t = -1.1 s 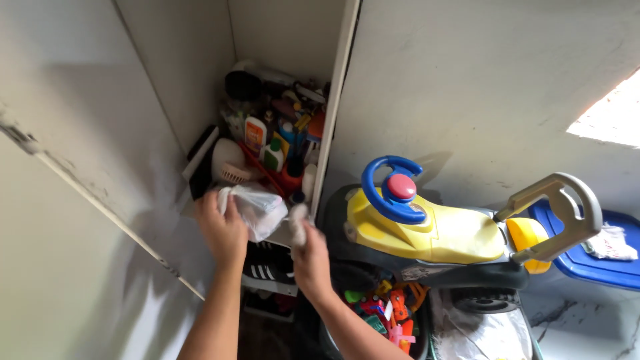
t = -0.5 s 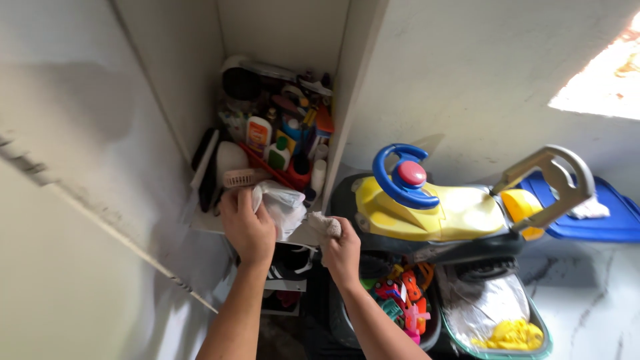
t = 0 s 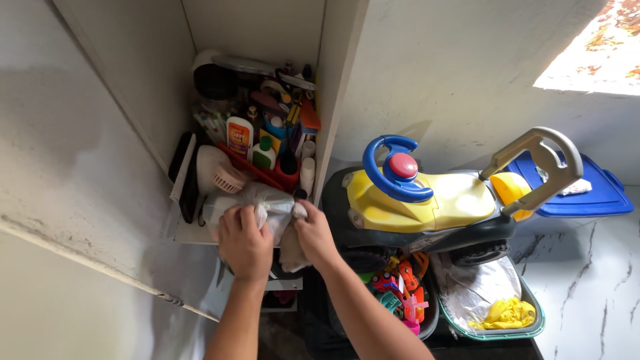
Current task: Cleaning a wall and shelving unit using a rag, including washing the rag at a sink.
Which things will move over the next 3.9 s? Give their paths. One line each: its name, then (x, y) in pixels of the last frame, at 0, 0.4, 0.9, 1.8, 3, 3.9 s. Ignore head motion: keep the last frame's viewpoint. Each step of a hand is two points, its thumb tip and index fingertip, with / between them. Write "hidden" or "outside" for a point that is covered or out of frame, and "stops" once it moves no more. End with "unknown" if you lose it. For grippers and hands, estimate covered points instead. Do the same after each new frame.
beige cleaning rag: (293, 243) (295, 238) (347, 170) hidden outside outside
left hand: (259, 217)/(253, 208) (263, 209)/(254, 194) (294, 220)/(278, 204) (344, 201)/(333, 184) outside outside
right hand: (296, 221)/(288, 202) (306, 224)/(302, 202) (342, 186)/(345, 163) (327, 155)/(308, 152) outside outside

